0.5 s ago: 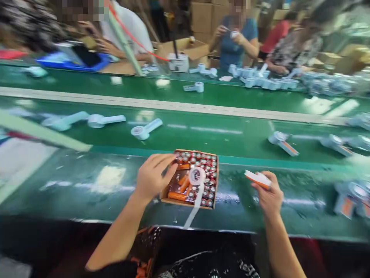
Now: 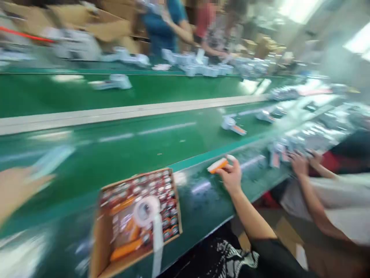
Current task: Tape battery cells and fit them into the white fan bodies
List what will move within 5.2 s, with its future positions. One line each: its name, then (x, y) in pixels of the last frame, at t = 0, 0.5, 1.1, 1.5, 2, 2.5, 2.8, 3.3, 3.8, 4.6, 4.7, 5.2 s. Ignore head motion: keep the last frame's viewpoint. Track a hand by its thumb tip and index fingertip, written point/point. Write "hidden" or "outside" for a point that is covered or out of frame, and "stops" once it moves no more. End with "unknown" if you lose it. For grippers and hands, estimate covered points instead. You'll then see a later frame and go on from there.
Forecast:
white tape roll: (146, 211) (146, 211) (146, 211) (146, 211) (149, 201) (105, 238) outside outside outside (151, 231) (153, 229) (158, 225)
orange battery cell: (219, 165) (191, 143) (151, 143) (146, 151) (134, 169) (102, 218) stops
orange battery cell: hidden hidden hidden hidden hidden hidden hidden (125, 200) (118, 194) (169, 204) (169, 207) (176, 212)
white fan body: (106, 157) (148, 146) (144, 145) (145, 142) (147, 147) (93, 210) stops
right hand: (214, 170)/(222, 158) (187, 154)/(189, 141) (158, 148)/(157, 143) (152, 153)/(155, 145) (160, 146)/(164, 147) (133, 251)/(142, 228) outside (136, 216)/(135, 215) (109, 210)/(106, 181) (163, 221)/(179, 202) (165, 222)/(178, 207) (175, 226)/(171, 199)

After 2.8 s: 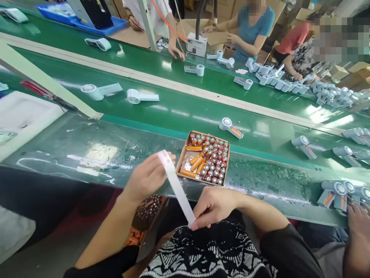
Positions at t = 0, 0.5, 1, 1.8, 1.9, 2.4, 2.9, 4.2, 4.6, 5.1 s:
white tape roll: (165, 161) (141, 167) (185, 174) (212, 172) (213, 171) (216, 172) (222, 172) (229, 167) (214, 157) (215, 155)
orange battery cell: hidden (192, 149) (212, 137) (229, 163) (226, 166) (226, 174) (229, 171) (247, 168) (279, 161) (266, 149)
white fan body: (142, 97) (142, 97) (142, 97) (142, 97) (142, 97) (142, 97) (142, 97) (142, 97) (142, 97) (180, 106)
left hand: (171, 168)/(177, 166) (153, 178)/(155, 173) (188, 177)/(189, 178) (210, 179)/(213, 176) (210, 177)/(213, 175) (213, 175)/(209, 178) (220, 176)/(215, 183) (232, 174)/(232, 171) (219, 168)/(218, 160) (181, 106)/(176, 103)
right hand: (187, 231)/(196, 230) (194, 162)/(192, 162) (210, 141)/(206, 127) (227, 168)/(235, 167) (224, 172)/(232, 170) (225, 180)/(225, 163) (230, 177)/(227, 164) (243, 168)/(249, 161) (277, 160)/(292, 156) unknown

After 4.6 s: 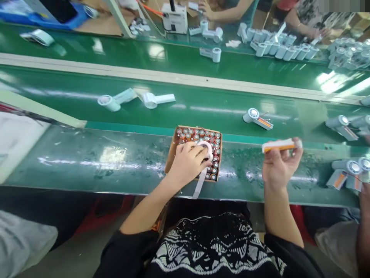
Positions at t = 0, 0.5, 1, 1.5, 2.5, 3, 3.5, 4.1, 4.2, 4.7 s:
white tape roll: (203, 151) (204, 149) (204, 149) (204, 149) (205, 146) (198, 173) (109, 182) (167, 176) (175, 173) (193, 169)
orange battery cell: (280, 147) (265, 134) (251, 123) (198, 108) (227, 111) (241, 113) stops
orange battery cell: hidden hidden hidden hidden hidden hidden hidden (183, 153) (187, 159) (205, 163)
white fan body: (157, 100) (163, 98) (193, 111) (192, 110) (219, 102) (234, 108) stops
left hand: (211, 163)/(210, 154) (164, 98)/(159, 95) (179, 111)/(183, 112) (187, 104)/(188, 106) (205, 158)/(210, 152) (204, 186)/(202, 179) (127, 183)/(126, 175) (161, 183)/(173, 179) (166, 181)/(178, 178) (188, 174)/(192, 172)

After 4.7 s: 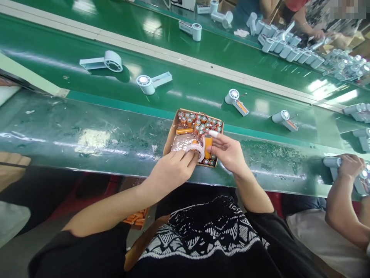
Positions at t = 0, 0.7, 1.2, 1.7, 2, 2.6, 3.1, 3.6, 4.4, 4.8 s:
white tape roll: (195, 153) (203, 133) (201, 135) (201, 135) (201, 135) (201, 135) (201, 135) (201, 135) (190, 139) (161, 143)
orange battery cell: (208, 148) (261, 139) (260, 136) (186, 78) (185, 85) (182, 87) (189, 90) (195, 93) (202, 90) (202, 90)
white fan body: (153, 82) (153, 82) (170, 87) (176, 90) (178, 91) (179, 89) (182, 91) (190, 93) (193, 89) (193, 89)
left hand: (190, 158)/(193, 156) (203, 133)/(201, 128) (171, 93)/(168, 89) (173, 95)/(173, 92) (173, 89)/(175, 88) (177, 86)/(178, 86) (182, 87)/(182, 87) (186, 86)/(187, 87) (190, 151)/(191, 145) (170, 153)/(165, 150)
right hand: (205, 148)/(205, 135) (259, 139)/(270, 132) (253, 140)/(261, 132) (185, 82)/(183, 74) (186, 91)/(183, 90) (184, 91)/(186, 94) (184, 97)/(185, 96) (200, 91)/(198, 90) (195, 177)/(199, 180) (185, 203)/(179, 185)

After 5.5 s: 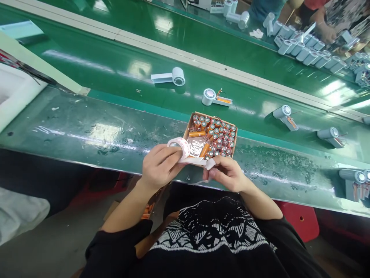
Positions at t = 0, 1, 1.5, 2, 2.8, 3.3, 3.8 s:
white tape roll: (178, 149) (197, 159) (167, 146) (171, 146) (178, 147) (205, 156) (215, 165)
orange battery cell: hidden hidden hidden hidden (192, 151) (233, 144) (225, 158)
left hand: (187, 161)/(185, 155) (197, 164)/(200, 167) (170, 155)/(174, 147) unknown
right hand: (207, 176)/(203, 173) (208, 162)/(207, 172) (199, 188)/(199, 193) (166, 240)/(168, 227) (194, 155)/(193, 152) (227, 149)/(220, 144) (222, 162)/(230, 167)

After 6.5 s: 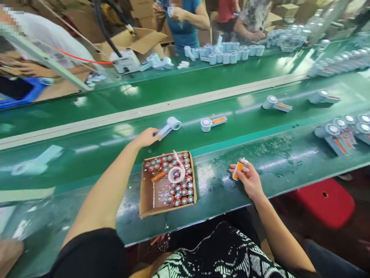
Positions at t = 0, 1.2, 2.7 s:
white fan body: (166, 128) hidden (179, 132)
right hand: (236, 170)/(237, 161) (236, 172)/(235, 162) (186, 140)/(187, 138)

